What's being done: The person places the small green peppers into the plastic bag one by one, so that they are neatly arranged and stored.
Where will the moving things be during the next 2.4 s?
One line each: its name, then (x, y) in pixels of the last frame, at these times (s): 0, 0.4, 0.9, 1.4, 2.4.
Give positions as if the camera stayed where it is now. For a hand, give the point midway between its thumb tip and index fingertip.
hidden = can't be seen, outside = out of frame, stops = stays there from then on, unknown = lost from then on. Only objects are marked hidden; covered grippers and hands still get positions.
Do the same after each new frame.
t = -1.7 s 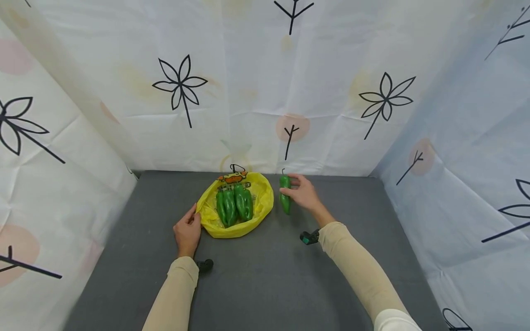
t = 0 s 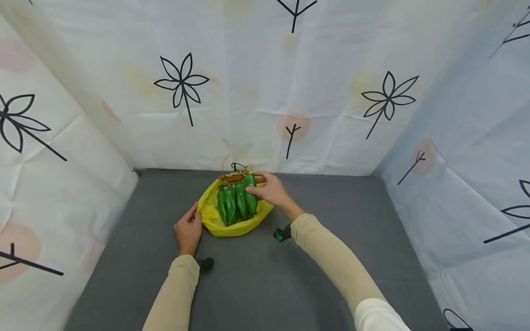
small green pepper: (251, 194) (241, 196) (237, 198) (237, 199) (233, 206)
right hand: (247, 181) (238, 183) (232, 185) (232, 185) (239, 184)

